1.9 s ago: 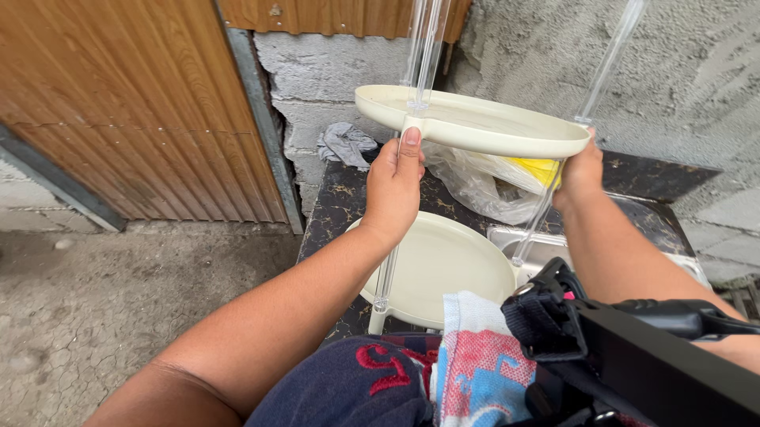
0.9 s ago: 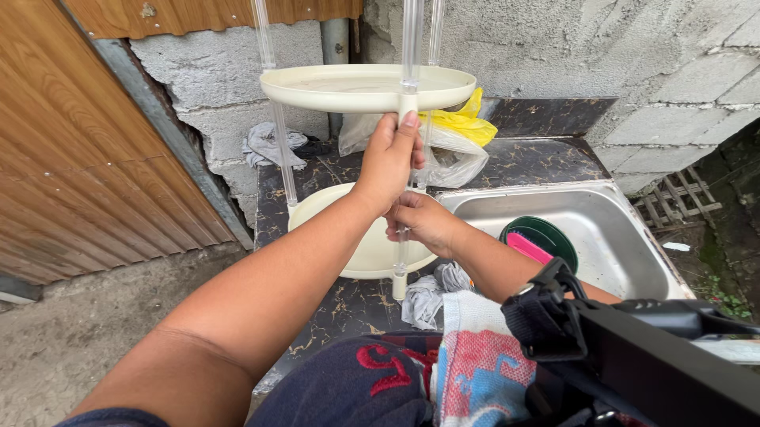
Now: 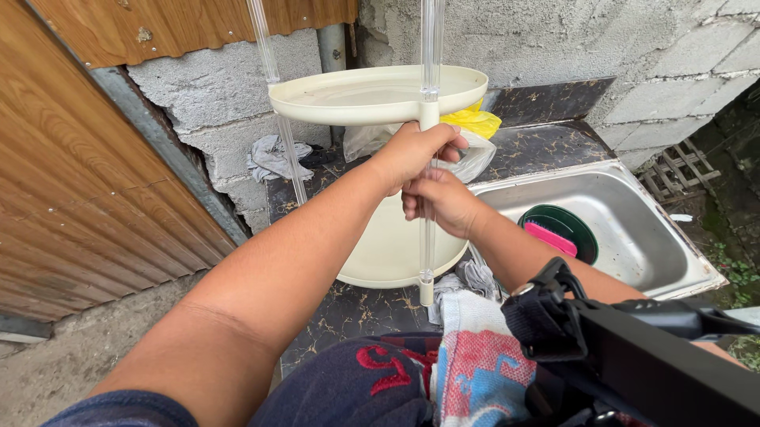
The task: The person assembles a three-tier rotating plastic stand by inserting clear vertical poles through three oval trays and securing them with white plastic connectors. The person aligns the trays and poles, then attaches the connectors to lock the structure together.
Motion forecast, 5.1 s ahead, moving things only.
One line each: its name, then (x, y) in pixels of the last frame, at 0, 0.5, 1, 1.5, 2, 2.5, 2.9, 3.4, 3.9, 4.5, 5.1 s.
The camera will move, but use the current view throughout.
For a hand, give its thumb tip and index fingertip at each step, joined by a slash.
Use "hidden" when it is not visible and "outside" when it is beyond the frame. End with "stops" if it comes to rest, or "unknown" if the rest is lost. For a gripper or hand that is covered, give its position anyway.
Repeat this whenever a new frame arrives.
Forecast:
cream tiered tray stand with clear poles: (378, 95) (385, 91) (387, 88) (380, 89) (375, 89) (380, 88) (377, 89) (374, 93) (366, 93) (361, 98) (360, 98)
left hand: (453, 131)/(461, 146) (462, 128)/(450, 157) (449, 134)/(453, 147) (455, 125)/(460, 135) (450, 126)/(461, 126) (456, 121)/(469, 127) (447, 121)/(453, 127) (437, 126)/(444, 134) (435, 128)/(441, 132) (426, 126)/(422, 142) (270, 95)/(319, 113)
right hand: (406, 181)/(407, 190) (413, 169)/(432, 185) (411, 175)/(414, 180) (407, 241)/(403, 248) (409, 236)/(403, 240) (403, 196)/(401, 209) (402, 191)/(411, 203) (395, 203)/(395, 207) (395, 242)/(394, 251) (388, 174)/(389, 168) (378, 134)/(386, 137)

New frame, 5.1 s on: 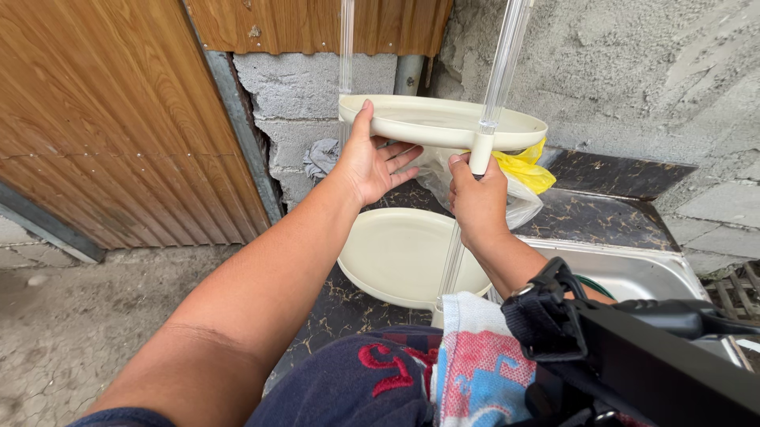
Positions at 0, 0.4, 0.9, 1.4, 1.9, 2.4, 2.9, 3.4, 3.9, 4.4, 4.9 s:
cream tiered tray stand with clear poles: (443, 122) (444, 118) (437, 115) (450, 105) (449, 104) (429, 89) (442, 112) (474, 123) (477, 121) (463, 128) (468, 125)
left hand: (365, 102)/(399, 127) (363, 97)/(392, 115) (385, 96)/(414, 105) (314, 142)/(311, 152) (327, 142)/(333, 177) (303, 138)/(310, 176) (329, 168)/(336, 194) (411, 144)/(404, 139) (439, 159)/(425, 163) (441, 176)/(429, 200) (462, 185)/(446, 198)
right hand: (452, 158)/(458, 162) (460, 153)/(465, 157) (459, 140)/(460, 150) (512, 129)/(513, 144) (536, 132)/(532, 148) (529, 118)/(529, 123) (532, 143)/(535, 146) (558, 153)/(558, 154) (571, 130)/(539, 127) (549, 157)/(525, 150) (563, 149)/(534, 142)

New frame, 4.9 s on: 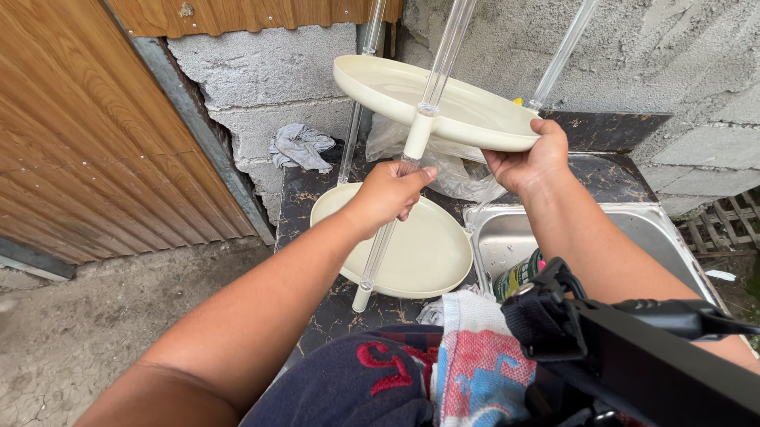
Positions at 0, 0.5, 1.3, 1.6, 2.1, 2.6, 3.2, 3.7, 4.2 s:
left hand: (435, 171)/(420, 185) (446, 152)/(432, 166) (428, 205)/(417, 217) (423, 226)/(412, 240) (419, 238)/(411, 253) (401, 252)/(399, 249) (407, 209)/(403, 221) (406, 204)/(395, 198) (408, 190)/(406, 202)
right hand: (535, 122)/(506, 116) (535, 121)/(504, 117) (420, 134)/(411, 136) (404, 123)/(421, 151) (395, 133)/(411, 156) (396, 122)/(401, 141) (375, 135)/(396, 155) (377, 135)/(390, 150) (382, 144)/(393, 154)

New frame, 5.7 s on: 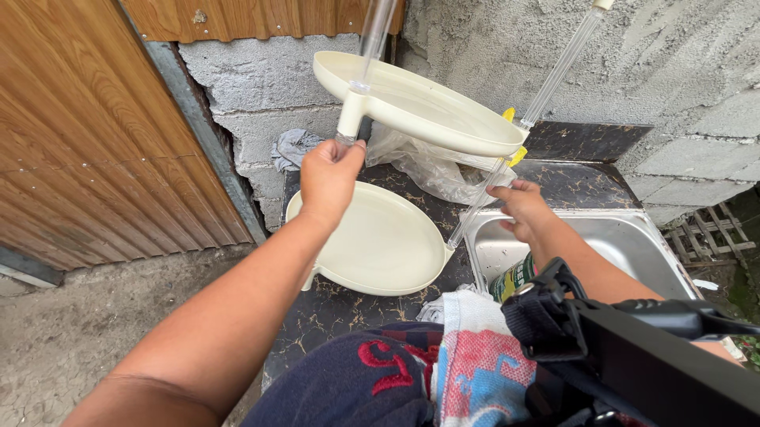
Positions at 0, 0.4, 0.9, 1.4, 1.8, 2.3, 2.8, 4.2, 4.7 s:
cream tiered tray stand with clear poles: (419, 106) (421, 97) (397, 102) (382, 106) (379, 106) (379, 108) (382, 106) (429, 107) (405, 108)
left hand: (361, 143)/(353, 165) (323, 136)/(319, 151) (308, 139)/(289, 142) (305, 136)/(265, 125) (303, 136)/(265, 124) (295, 137)/(265, 127) (365, 108)/(350, 116) (274, 90)/(321, 106) (304, 151)/(305, 144)
right hand: (489, 190)/(513, 184) (506, 146)/(513, 160) (483, 144)/(485, 168) (446, 138)/(455, 152) (444, 146)/(458, 158) (438, 163)/(447, 188) (415, 165)/(424, 194) (533, 146)/(527, 174) (495, 144)/(498, 169)

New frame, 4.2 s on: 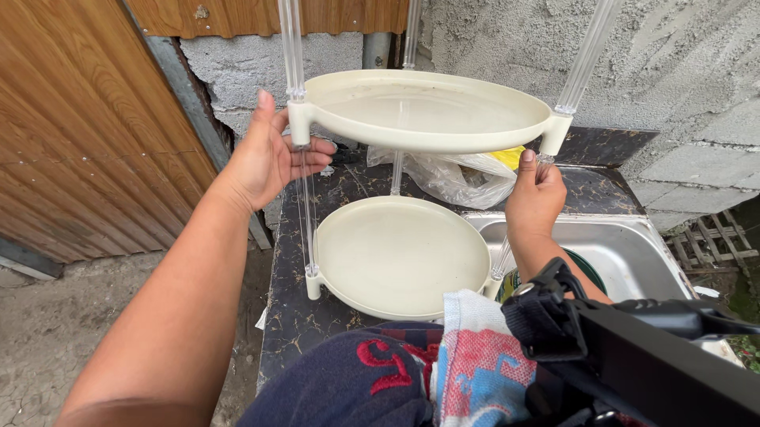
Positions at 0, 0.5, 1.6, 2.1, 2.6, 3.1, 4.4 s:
cream tiered tray stand with clear poles: (425, 111) (401, 113) (387, 120) (387, 115) (379, 112) (367, 110) (364, 108)
left hand: (270, 96)/(318, 111) (302, 155)/(303, 149) (305, 170)/(273, 145) (389, 190)/(383, 180) (440, 160)/(444, 171) (439, 146)/(431, 169) (387, 145)/(363, 167)
right hand: (528, 150)/(523, 177) (491, 148)/(494, 173) (456, 167)/(462, 189) (434, 167)/(441, 188) (412, 205)/(413, 215) (384, 232)/(395, 242) (328, 241)/(328, 242)

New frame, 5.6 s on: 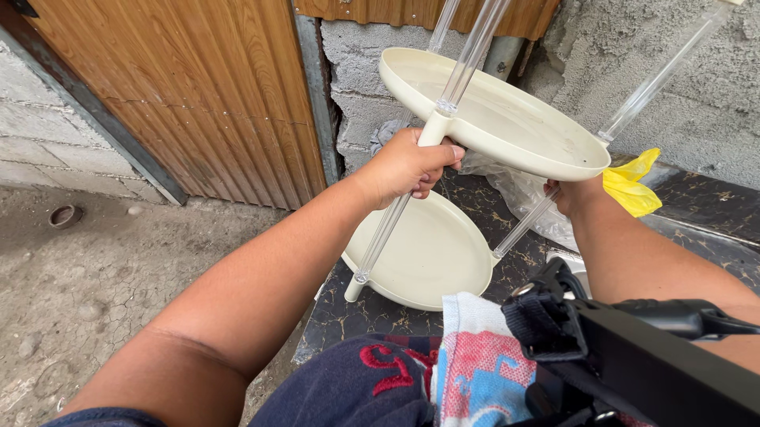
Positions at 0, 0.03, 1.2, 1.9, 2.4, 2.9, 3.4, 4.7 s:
left hand: (458, 151)/(449, 167) (458, 150)/(449, 166) (438, 173)/(422, 180) (437, 162)/(427, 171) (447, 151)/(436, 166) (449, 161)/(440, 171) (441, 162)/(454, 161) (437, 159)/(447, 156)
right hand: (563, 146)/(556, 150) (565, 146)/(557, 149) (580, 149)/(564, 139) stops

